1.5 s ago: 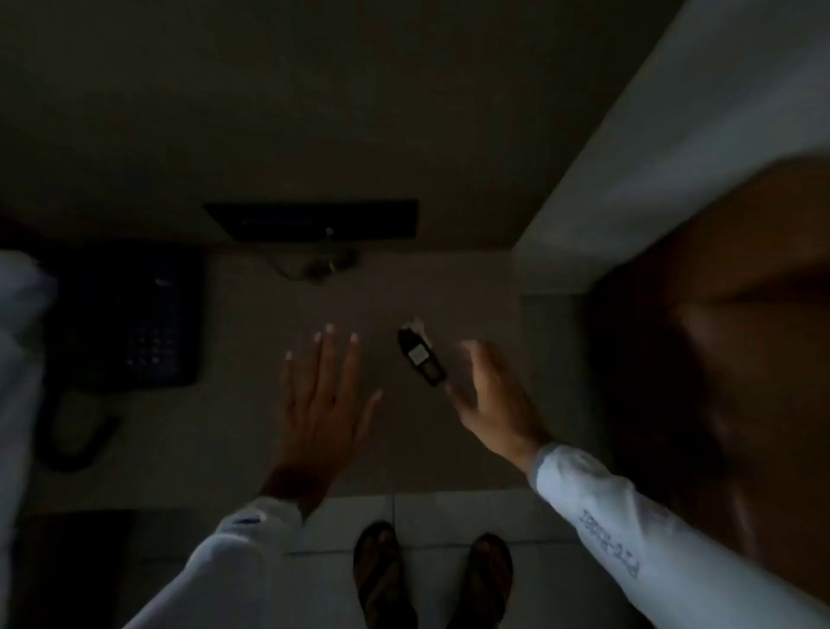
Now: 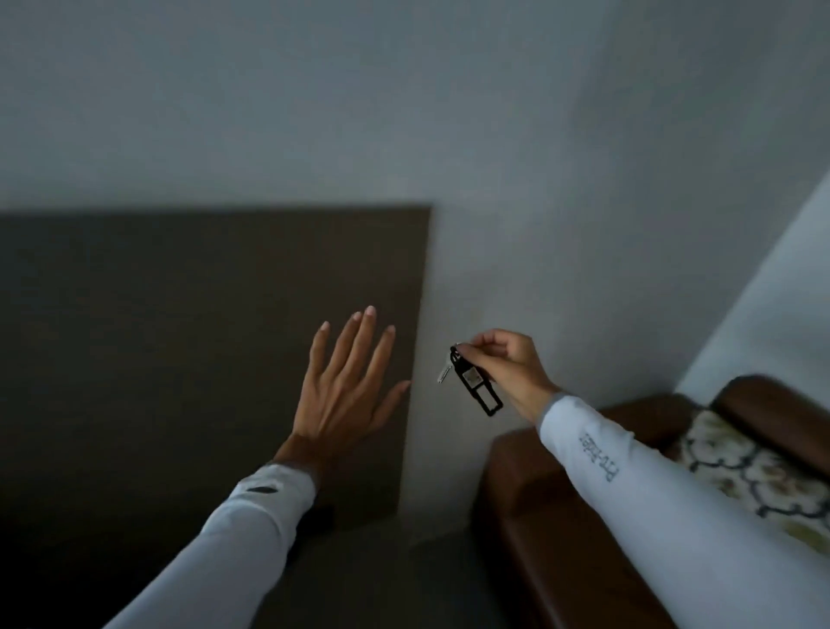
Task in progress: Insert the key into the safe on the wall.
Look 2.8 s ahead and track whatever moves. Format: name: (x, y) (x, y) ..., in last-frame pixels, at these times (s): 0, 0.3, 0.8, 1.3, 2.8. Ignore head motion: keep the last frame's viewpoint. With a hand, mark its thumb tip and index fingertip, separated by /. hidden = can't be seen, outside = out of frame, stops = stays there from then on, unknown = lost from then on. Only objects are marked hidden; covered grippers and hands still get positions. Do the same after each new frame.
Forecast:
key with black key tag: (473, 379) (646, 260) hidden hidden hidden
left hand: (403, 377)/(382, 330) (581, 244)/(553, 174) unknown
right hand: (460, 354)/(469, 351) (678, 225)/(703, 221) unknown

